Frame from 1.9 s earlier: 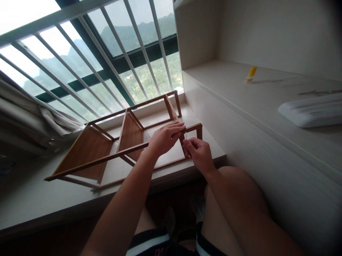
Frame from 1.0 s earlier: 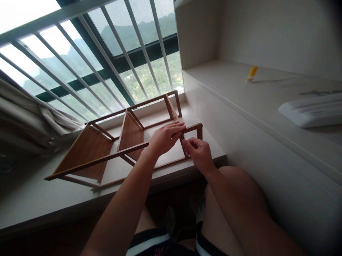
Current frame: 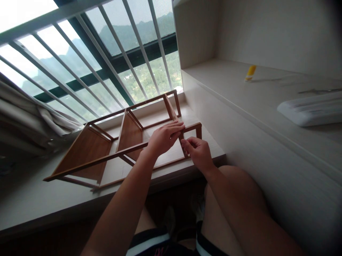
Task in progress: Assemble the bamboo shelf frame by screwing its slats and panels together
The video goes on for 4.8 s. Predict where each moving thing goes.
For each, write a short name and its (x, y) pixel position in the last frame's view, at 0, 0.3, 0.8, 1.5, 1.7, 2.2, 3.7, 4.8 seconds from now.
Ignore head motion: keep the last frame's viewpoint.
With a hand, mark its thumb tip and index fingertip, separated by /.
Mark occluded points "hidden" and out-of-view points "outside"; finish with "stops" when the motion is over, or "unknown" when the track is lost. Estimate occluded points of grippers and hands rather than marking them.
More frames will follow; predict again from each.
right hand: (183, 140)/(183, 148) (184, 140)/(185, 148) (188, 136)/(184, 145) (188, 139)/(181, 142) (187, 140)/(181, 142) (182, 144)/(179, 150) (186, 141)/(186, 150) (186, 140)/(185, 150)

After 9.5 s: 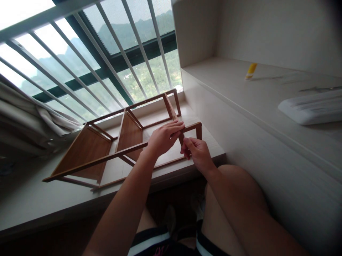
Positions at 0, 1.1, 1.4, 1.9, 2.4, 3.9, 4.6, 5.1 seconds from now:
left hand: (180, 133)/(188, 126) (180, 133)/(188, 126) (180, 133)/(188, 126) (180, 133)/(188, 126) (180, 133)/(188, 127) (181, 133)/(188, 127) (186, 142)/(188, 127) (186, 143)/(188, 127)
right hand: (185, 138)/(184, 150) (187, 138)/(186, 151) (185, 139)/(185, 148) (185, 139)/(191, 150) (186, 137)/(186, 147) (185, 136)/(191, 148) (187, 135)/(190, 147) (188, 142)/(189, 140)

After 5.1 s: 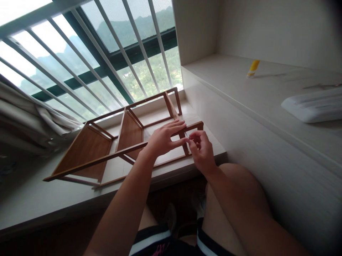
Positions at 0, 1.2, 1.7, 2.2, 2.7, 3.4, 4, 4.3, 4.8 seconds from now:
small metal hex key: (189, 138) (188, 137) (188, 137) (187, 137) (187, 136) (187, 136) (188, 140) (188, 140) (176, 159)
left hand: (187, 142)/(189, 125) (187, 142)/(189, 126) (187, 141)/(189, 126) (187, 141)/(189, 125) (187, 141)/(190, 126) (187, 141)/(189, 125) (186, 139)/(189, 126) (185, 138)/(189, 125) (181, 135)/(187, 125)
right hand: (189, 141)/(190, 138) (188, 141)/(191, 148) (187, 140)/(191, 146) (187, 140)/(191, 146) (187, 140)/(192, 149) (191, 137)/(191, 150) (192, 136)/(191, 151) (191, 137)/(191, 149) (177, 161)/(178, 161)

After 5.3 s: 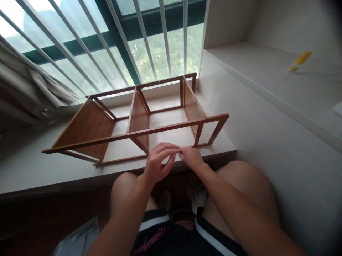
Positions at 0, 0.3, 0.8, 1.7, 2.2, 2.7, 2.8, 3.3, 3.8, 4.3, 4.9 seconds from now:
small metal hex key: (180, 153) (176, 155) (174, 157) (191, 151) (203, 146) (212, 127) stops
small dark screw: (174, 155) (172, 155) (168, 156) (185, 150) (195, 135) (204, 121) stops
left hand: (175, 156)/(182, 153) (166, 167)/(170, 166) (170, 159)/(174, 156) (189, 155)/(191, 157) (204, 147)/(202, 149) (202, 123)/(206, 112) stops
right hand: (180, 154)/(181, 155) (180, 156)/(179, 156) (173, 158)/(173, 158) (193, 153)/(194, 157) (205, 149)/(208, 160) (215, 131)/(215, 141) (214, 131)/(213, 140) (211, 132)/(211, 142) (212, 130)/(209, 143) (211, 129)/(208, 144) (211, 132)/(216, 141)

